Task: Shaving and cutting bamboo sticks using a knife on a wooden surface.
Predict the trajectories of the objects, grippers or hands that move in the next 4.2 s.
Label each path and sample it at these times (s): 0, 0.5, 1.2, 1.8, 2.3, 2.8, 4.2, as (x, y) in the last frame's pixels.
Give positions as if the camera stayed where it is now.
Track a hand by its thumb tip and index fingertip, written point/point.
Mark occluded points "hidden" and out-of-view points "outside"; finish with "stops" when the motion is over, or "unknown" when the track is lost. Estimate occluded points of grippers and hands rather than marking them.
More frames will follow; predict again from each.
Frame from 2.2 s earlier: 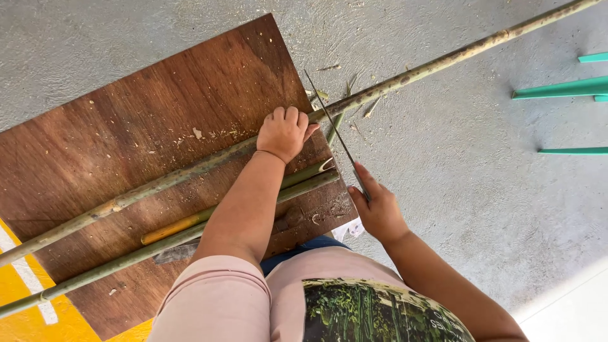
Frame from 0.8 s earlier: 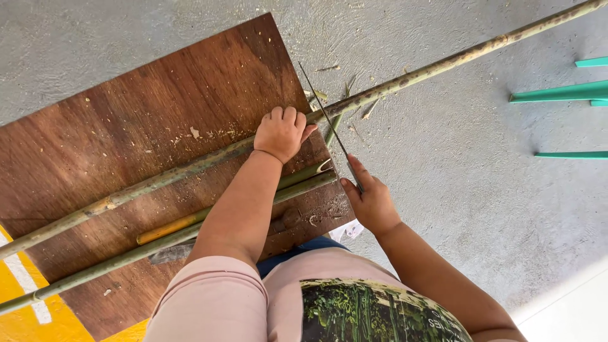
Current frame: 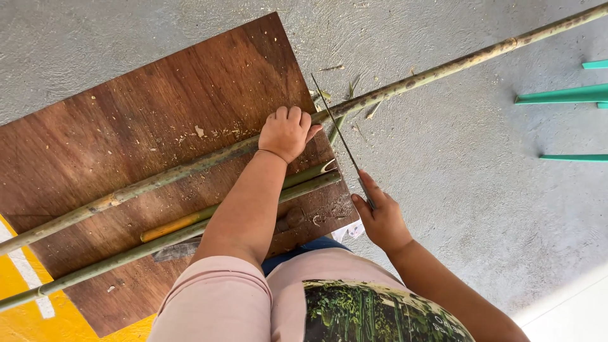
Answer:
thin long-bladed knife: (343, 141) (341, 136) (328, 109) (333, 120) (330, 116) (324, 103) (351, 165)
right hand: (353, 197)/(361, 169) (352, 192)/(360, 165) (339, 166)/(346, 140) (343, 178)/(352, 152) (340, 173)/(348, 147) (335, 163)/(343, 138) (363, 218)/(369, 191)

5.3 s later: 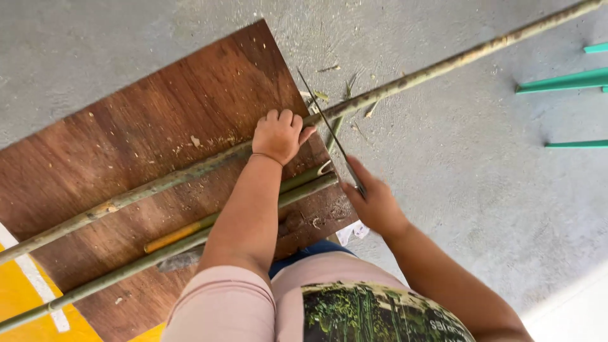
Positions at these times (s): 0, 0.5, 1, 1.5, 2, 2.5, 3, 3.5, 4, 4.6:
thin long-bladed knife: (332, 132) (318, 105) (326, 123) (335, 142) (323, 115) (322, 109) (341, 142) (337, 132) (330, 122) (326, 116)
left hand: (312, 125)/(290, 123) (312, 126)/(291, 125) (311, 126)/(292, 124) (311, 127)/(291, 123) (311, 129)/(296, 122) (307, 126)/(299, 109) stops
right hand: (345, 182)/(350, 155) (334, 166)/(340, 141) (341, 179)/(347, 153) (351, 199)/(356, 174) (344, 166)/(347, 143) (340, 163)/(342, 137) (359, 193)/(361, 168) (353, 187)/(356, 162) (347, 177)/(351, 153) (342, 171)/(345, 147)

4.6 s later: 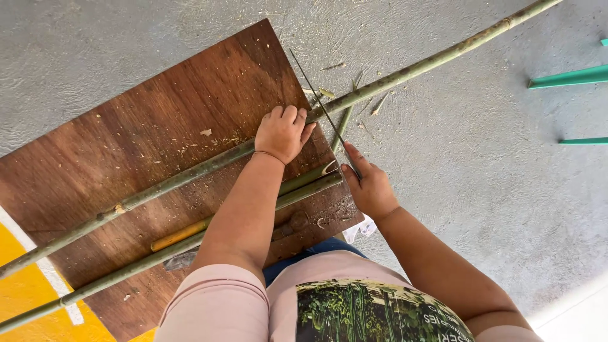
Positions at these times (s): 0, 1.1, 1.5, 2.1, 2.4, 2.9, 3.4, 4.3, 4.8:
thin long-bladed knife: (327, 114) (332, 123) (331, 122) (322, 109) (331, 125) (330, 126) (338, 139) (323, 110) (317, 100)
right hand: (344, 170)/(347, 145) (347, 177)/(352, 151) (347, 178)/(351, 152) (338, 166)/(343, 141) (346, 178)/(351, 153) (346, 181)/(350, 155) (352, 192)/(356, 166) (337, 168)/(342, 142) (332, 159)/(338, 133)

